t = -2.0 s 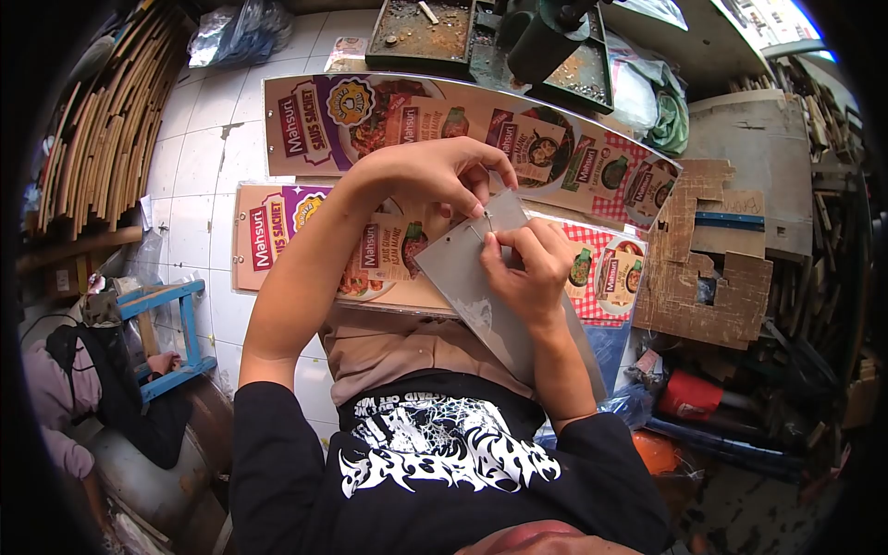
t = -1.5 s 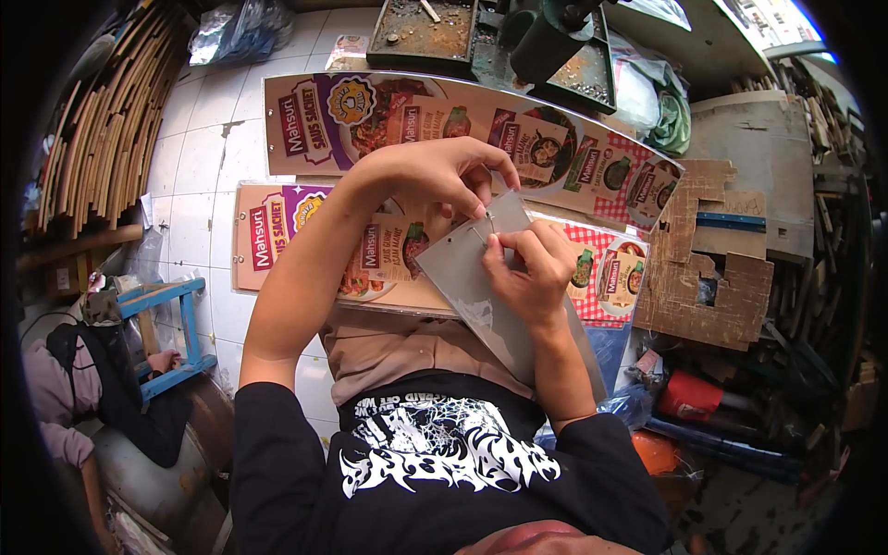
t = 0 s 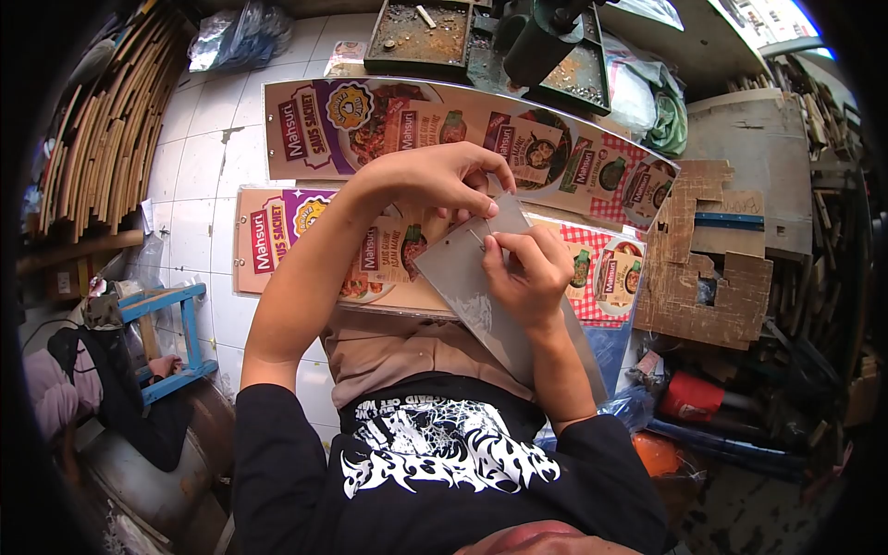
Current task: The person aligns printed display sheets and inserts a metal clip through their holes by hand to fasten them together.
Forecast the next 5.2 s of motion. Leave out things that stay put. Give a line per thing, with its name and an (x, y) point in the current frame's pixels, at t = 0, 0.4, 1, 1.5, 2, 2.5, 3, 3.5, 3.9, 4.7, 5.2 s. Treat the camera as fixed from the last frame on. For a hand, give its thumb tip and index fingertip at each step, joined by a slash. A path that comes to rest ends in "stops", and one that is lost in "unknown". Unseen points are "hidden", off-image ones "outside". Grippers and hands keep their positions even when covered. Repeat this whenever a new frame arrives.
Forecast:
thin metal wire clip: (481, 234) (481, 235) (477, 236) (510, 226) (509, 229) (505, 222) (511, 223) (509, 227) stops
left hand: (495, 216)/(510, 197) (495, 215)/(508, 197) (494, 211)/(507, 195) (499, 212)/(517, 188) (494, 235)/(509, 213) (490, 237)/(508, 216) (492, 235)/(516, 208) (485, 243)/(525, 209) (487, 239)/(525, 208) (488, 238)/(536, 198) (485, 236)/(534, 196)
right hand: (490, 239)/(498, 244) (491, 240)/(498, 246) (486, 239)/(494, 243) (513, 225)/(520, 227) (515, 224)/(521, 224) (501, 227)/(514, 221) (513, 223)/(518, 221) (511, 222)/(512, 219) (503, 228)/(509, 216) stops

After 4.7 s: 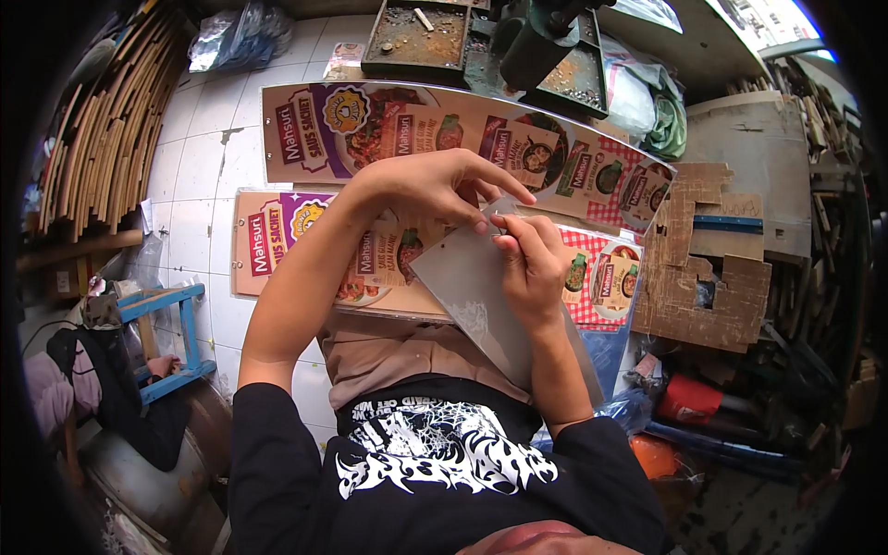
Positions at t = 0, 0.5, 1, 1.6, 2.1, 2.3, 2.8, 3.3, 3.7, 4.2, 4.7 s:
left hand: (483, 242)/(532, 202) (481, 240)/(530, 200) (497, 230)/(527, 197) (499, 207)/(527, 193) (480, 220)/(519, 198) stops
right hand: (493, 233)/(499, 218) (494, 235)/(500, 221) (503, 236)/(506, 232) (496, 239)/(501, 238) (493, 231)/(509, 226) (491, 229)/(503, 223) (487, 238)/(491, 230) stops

